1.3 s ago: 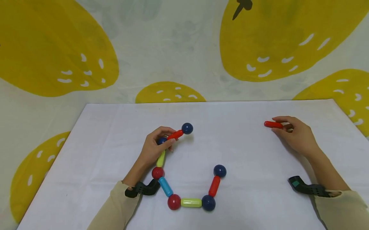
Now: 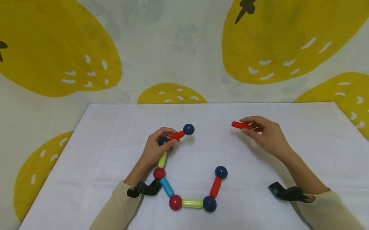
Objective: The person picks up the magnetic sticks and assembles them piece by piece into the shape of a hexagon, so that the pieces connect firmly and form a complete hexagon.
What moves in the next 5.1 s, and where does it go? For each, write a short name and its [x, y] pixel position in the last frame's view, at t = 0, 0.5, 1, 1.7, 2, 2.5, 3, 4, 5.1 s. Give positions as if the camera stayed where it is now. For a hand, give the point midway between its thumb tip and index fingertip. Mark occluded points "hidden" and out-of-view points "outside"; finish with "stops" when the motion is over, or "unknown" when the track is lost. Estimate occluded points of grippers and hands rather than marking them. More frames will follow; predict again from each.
red magnetic stick: [240, 126] [219, 128] [208, 132] [203, 134] [202, 138] [205, 144] [209, 152] [211, 156] [225, 146]
multicolored magnetic stick-and-ball assembly: [167, 187] [167, 187] [167, 187] [167, 188] [167, 188] [167, 189] [168, 188] [173, 189] [182, 167]
left hand: [179, 137] [179, 137] [179, 137] [180, 138] [182, 139] [184, 144] [187, 147] stops
right hand: [245, 127] [225, 130] [214, 133] [207, 136] [207, 141] [210, 146] [212, 151] [212, 154] [226, 145]

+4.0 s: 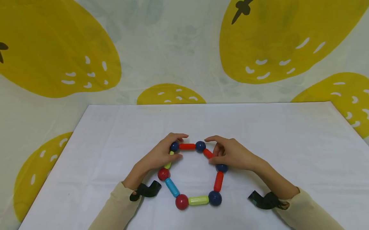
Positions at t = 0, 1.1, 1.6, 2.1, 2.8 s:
red magnetic stick: [209, 155] [224, 145] stops
multicolored magnetic stick-and-ball assembly: [172, 188] [181, 167] [183, 167] [184, 167] [182, 165]
right hand: [211, 153] [225, 144] stops

